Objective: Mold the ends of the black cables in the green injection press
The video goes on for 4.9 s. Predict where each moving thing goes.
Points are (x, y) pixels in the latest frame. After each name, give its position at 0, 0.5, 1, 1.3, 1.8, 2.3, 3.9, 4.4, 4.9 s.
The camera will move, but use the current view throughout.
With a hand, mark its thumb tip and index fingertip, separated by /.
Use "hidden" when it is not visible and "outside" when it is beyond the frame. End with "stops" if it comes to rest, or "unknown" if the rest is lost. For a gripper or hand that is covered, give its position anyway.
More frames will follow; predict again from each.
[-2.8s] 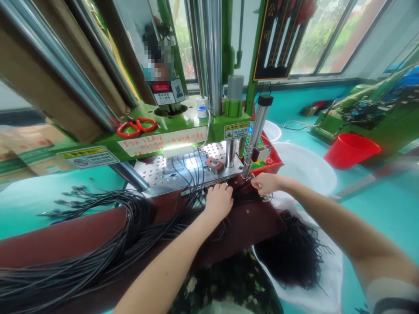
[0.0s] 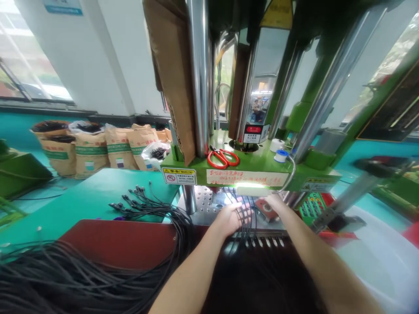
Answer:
bunch of black cables: (246, 220) (246, 217) (257, 237) (263, 297) (94, 220) hidden hidden hidden hidden
bunch of black cables: (264, 260) (264, 260) (264, 260) (264, 260) (264, 260) (264, 260) (255, 226) (251, 222) (250, 220)
metal connector holder bar: hidden hidden hidden (242, 198) (254, 221) (251, 223) hidden (253, 224) (253, 224)
metal connector holder bar: (263, 234) (263, 234) (263, 234) (263, 234) (263, 234) (263, 234) hidden hidden (244, 198)
left hand: (242, 203)/(243, 199) (243, 203)/(243, 198) (262, 219)/(266, 225) (277, 287)/(281, 304) (103, 201)/(108, 206) unknown

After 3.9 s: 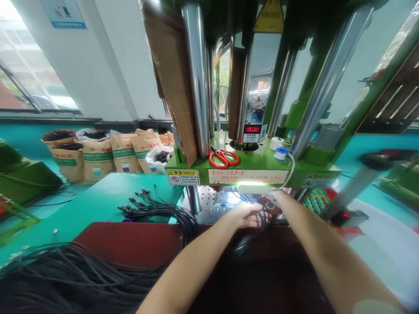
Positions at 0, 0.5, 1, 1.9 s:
bunch of black cables: (259, 224) (254, 220) (254, 219) (252, 216)
left hand: (264, 206)/(266, 210) (253, 201)/(256, 203) unknown

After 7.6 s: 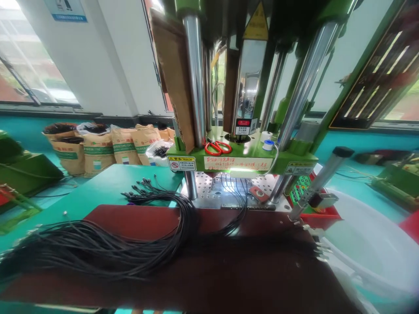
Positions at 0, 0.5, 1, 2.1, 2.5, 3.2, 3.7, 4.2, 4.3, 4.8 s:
bunch of black cables: (282, 244) (282, 244) (282, 244) (282, 244) (277, 240) (282, 236) (302, 264) (302, 267) (301, 267) (302, 275)
right hand: (317, 302)/(319, 264) (311, 299)/(316, 264) (315, 307)/(314, 288) outside/(317, 296) outside/(336, 290) outside/(366, 293) (340, 267)/(328, 245) (336, 263)/(322, 253) (336, 263)/(322, 254) (333, 265)/(313, 255)

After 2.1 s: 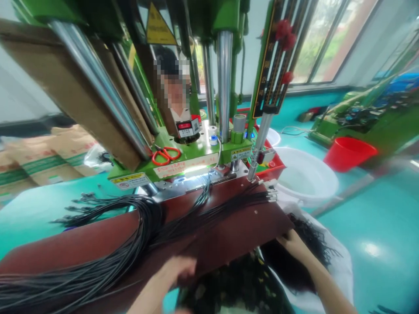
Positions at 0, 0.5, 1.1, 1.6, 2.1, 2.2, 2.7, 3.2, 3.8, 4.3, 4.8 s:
bunch of black cables: (242, 202) (239, 200) (240, 195) (253, 210) (256, 212) (255, 212) (255, 217) (278, 227) (279, 211) (279, 212) (281, 206)
right hand: (278, 235)/(273, 225) (290, 239)/(283, 216) (301, 225)/(299, 210) (275, 201)/(268, 188) (274, 199)/(266, 196) (274, 199)/(266, 197) (274, 201)/(262, 200) (281, 210)/(268, 205) (285, 202)/(278, 196) (288, 202)/(293, 208) (303, 193)/(300, 186)

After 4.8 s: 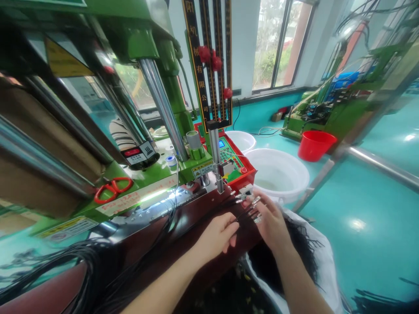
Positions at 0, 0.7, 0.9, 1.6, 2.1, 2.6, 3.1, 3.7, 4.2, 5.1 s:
bunch of black cables: (240, 218) (239, 209) (238, 205) (245, 225) (233, 241) (183, 236) (182, 237) (201, 242) (191, 237) (185, 238)
metal connector holder bar: (188, 201) (188, 201) (188, 201) (188, 201) (188, 201) (188, 201) (192, 204) (205, 206) stops
left hand: (238, 223)/(236, 231) (244, 214)/(243, 218) (243, 210)/(242, 214) (248, 225)/(249, 231) (244, 230)/(249, 238) (185, 218)/(192, 225) (185, 220)/(187, 228) (211, 228)/(209, 237) (195, 221)/(200, 228) (185, 218)/(189, 227)
right hand: (257, 200)/(255, 193) (244, 210)/(245, 215) (248, 206)/(248, 213) (258, 189)/(248, 183) (224, 229)/(210, 219) (197, 197)/(192, 194) (206, 207)/(203, 207) (215, 215)/(212, 216) (215, 218)/(214, 211) (215, 218)/(215, 211)

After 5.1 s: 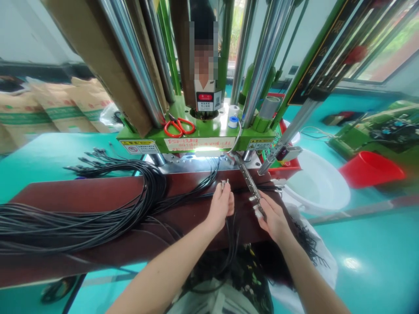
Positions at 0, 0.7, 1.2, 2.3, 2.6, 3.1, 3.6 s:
metal connector holder bar: (249, 183) (242, 188) (241, 187) (241, 189) (240, 188) (241, 188) (239, 191)
left hand: (234, 184)/(231, 193) (243, 195)/(240, 203) (236, 189)/(232, 197) (230, 184)/(225, 191) (230, 183)/(224, 191) (221, 180)/(222, 189) (226, 182)/(222, 194)
right hand: (259, 198)/(255, 191) (253, 204)/(248, 194) (254, 201)/(249, 194) (254, 202)/(249, 196) stops

